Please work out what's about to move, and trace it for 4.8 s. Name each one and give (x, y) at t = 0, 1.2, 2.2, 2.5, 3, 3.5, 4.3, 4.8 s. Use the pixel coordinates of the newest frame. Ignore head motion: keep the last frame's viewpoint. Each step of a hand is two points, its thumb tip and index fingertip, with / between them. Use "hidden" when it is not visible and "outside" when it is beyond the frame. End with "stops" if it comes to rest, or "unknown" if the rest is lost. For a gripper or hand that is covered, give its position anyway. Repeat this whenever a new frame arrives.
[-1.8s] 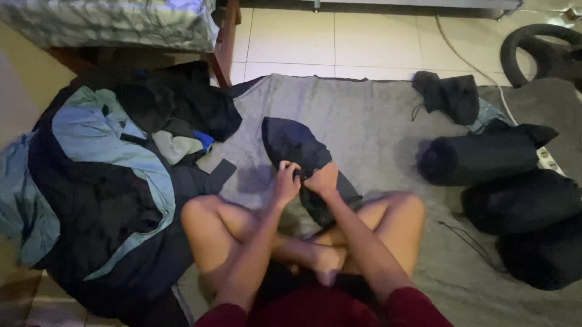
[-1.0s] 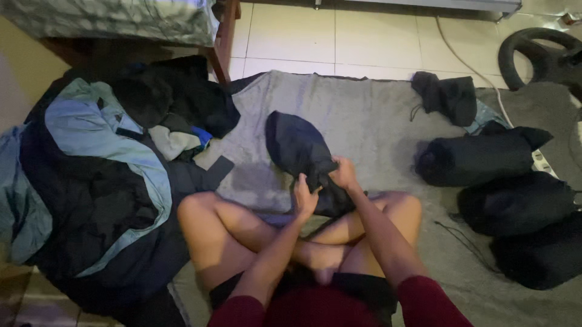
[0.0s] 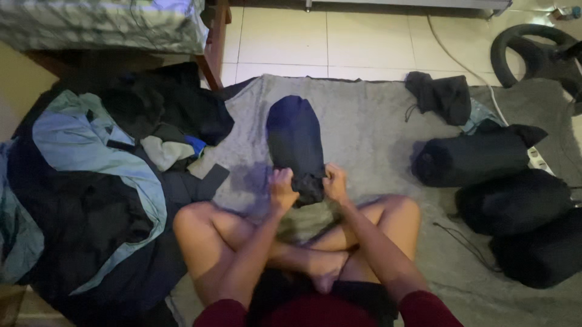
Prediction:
black drawstring stuff sack: (296, 144) (303, 138) (300, 137) (308, 134) (322, 136) (310, 130) (295, 149) (291, 155)
left hand: (302, 185)/(295, 179) (300, 184)/(299, 170) (296, 172)/(296, 176) (296, 172)/(299, 164) (307, 180)/(310, 166) (290, 172)/(281, 154) (283, 135)/(265, 128) (307, 144)/(297, 99)
right hand: (322, 172)/(329, 176) (327, 166)/(324, 167) (285, 187)/(300, 181) (317, 176)/(319, 181) (289, 169)/(292, 173) (298, 180)/(318, 156) (324, 126)/(329, 120) (311, 125)/(309, 125)

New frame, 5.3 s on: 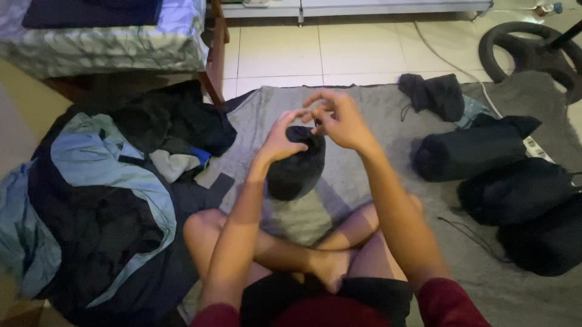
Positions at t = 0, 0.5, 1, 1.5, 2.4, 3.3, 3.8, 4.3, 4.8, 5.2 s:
black drawstring stuff sack: (296, 163) (290, 162) (291, 167) (293, 165) (298, 162) (285, 170) (286, 176) (287, 179) (288, 185) (306, 189)
left hand: (311, 152)/(311, 111) (295, 154)/(299, 148) (329, 192)/(305, 180) (297, 150)/(301, 125) (316, 172)/(303, 137) (283, 183)/(281, 152) (301, 185)/(286, 157) (300, 174)/(301, 157) (310, 163)/(314, 166) (313, 164)/(309, 161)
right hand: (317, 116)/(306, 109) (312, 113)/(304, 116) (285, 112)/(302, 105) (288, 117)/(307, 109) (301, 132)/(307, 130) (309, 151)/(315, 154) (302, 172)/(308, 169) (314, 155)/(314, 168) (297, 143)/(304, 158) (305, 117)/(314, 130)

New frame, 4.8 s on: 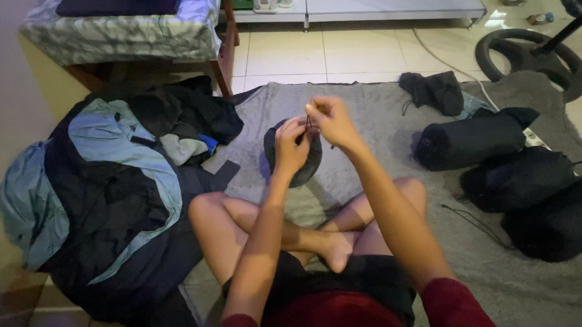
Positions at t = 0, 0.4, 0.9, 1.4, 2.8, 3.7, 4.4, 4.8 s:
black drawstring stuff sack: (293, 153) (310, 159) (317, 160) (311, 160) (319, 152) (311, 159) (310, 166) (310, 166)
left hand: (314, 133)/(318, 136) (316, 136)/(313, 135) (324, 131)/(319, 130) (316, 141)/(312, 141) (312, 109)/(328, 117) (319, 155)/(315, 155) (323, 158)/(322, 153) (322, 162)/(322, 155)
right hand: (302, 112)/(308, 126) (309, 86)/(318, 97) (317, 78)/(337, 93) (317, 106)/(314, 103) (326, 112)/(328, 110) (321, 148)/(321, 151) (324, 156)/(322, 158) (331, 141)/(332, 147)

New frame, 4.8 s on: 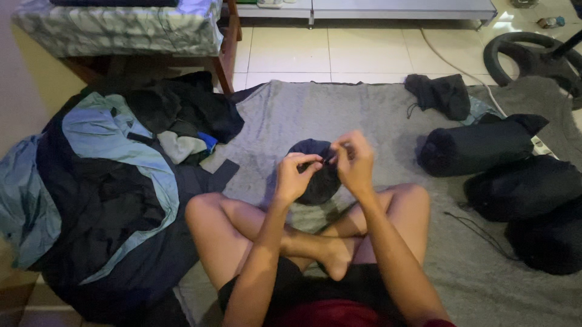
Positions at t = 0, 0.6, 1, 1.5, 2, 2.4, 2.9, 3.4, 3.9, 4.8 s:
left hand: (325, 167)/(325, 160) (321, 170)/(321, 163) (322, 168)/(321, 162) (323, 167)/(321, 163) (324, 161)/(330, 176) (318, 169)/(314, 167) (325, 177)/(323, 173) (323, 174)/(321, 169) stops
right hand: (336, 146)/(336, 152) (407, 81)/(409, 87) (319, 171)/(328, 171) (325, 157)/(326, 164) (315, 166)/(320, 174) (325, 202)/(332, 201) (310, 156)/(305, 152) (323, 165)/(323, 161) (322, 166)/(319, 164) (322, 169)/(319, 167)

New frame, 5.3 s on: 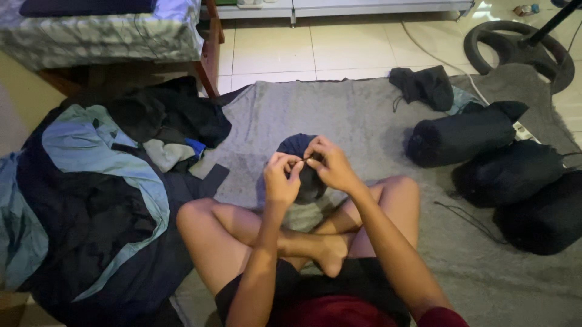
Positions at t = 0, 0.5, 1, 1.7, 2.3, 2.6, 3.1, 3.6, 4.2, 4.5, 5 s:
left hand: (303, 166)/(301, 165) (301, 162)/(302, 160) (299, 162)/(301, 159) (304, 170)/(303, 165) (301, 174)/(290, 160) (299, 176)/(304, 153) (304, 176)/(307, 172) (310, 171)/(311, 167) (306, 165)/(310, 168) (308, 165)/(307, 166) (314, 163)/(310, 159)
right hand: (307, 166)/(307, 163) (310, 169)/(312, 164) (310, 167)/(312, 157) (308, 168)/(304, 160) (325, 157)/(331, 158) (370, 122)/(376, 124) (320, 150)/(317, 165) (308, 155)/(311, 162) (301, 172)/(305, 174) (347, 148)/(340, 157) (311, 144)/(310, 137)

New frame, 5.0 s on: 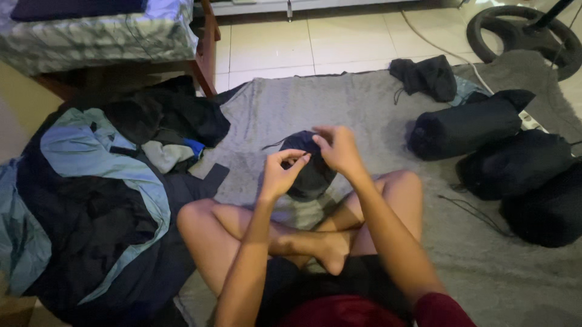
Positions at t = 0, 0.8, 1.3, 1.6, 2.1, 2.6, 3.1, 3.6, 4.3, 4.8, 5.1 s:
left hand: (314, 158)/(310, 154) (309, 160)/(310, 156) (309, 160)/(311, 156) (309, 159)/(310, 155) (309, 159)/(309, 155) (305, 156)/(304, 157) (304, 159)/(309, 157) (297, 152)/(297, 155) (291, 159)/(290, 162) (293, 154)/(292, 152) (285, 166)/(287, 170)
right hand: (311, 139)/(310, 131) (313, 162)/(306, 157) (315, 160)/(311, 154) (314, 159)/(308, 146) (314, 157)/(310, 157) (310, 154)/(309, 153) (308, 155)/(306, 153) (304, 159)/(304, 153) (310, 151)/(313, 153) (307, 153)/(310, 154) (306, 157)/(309, 158)

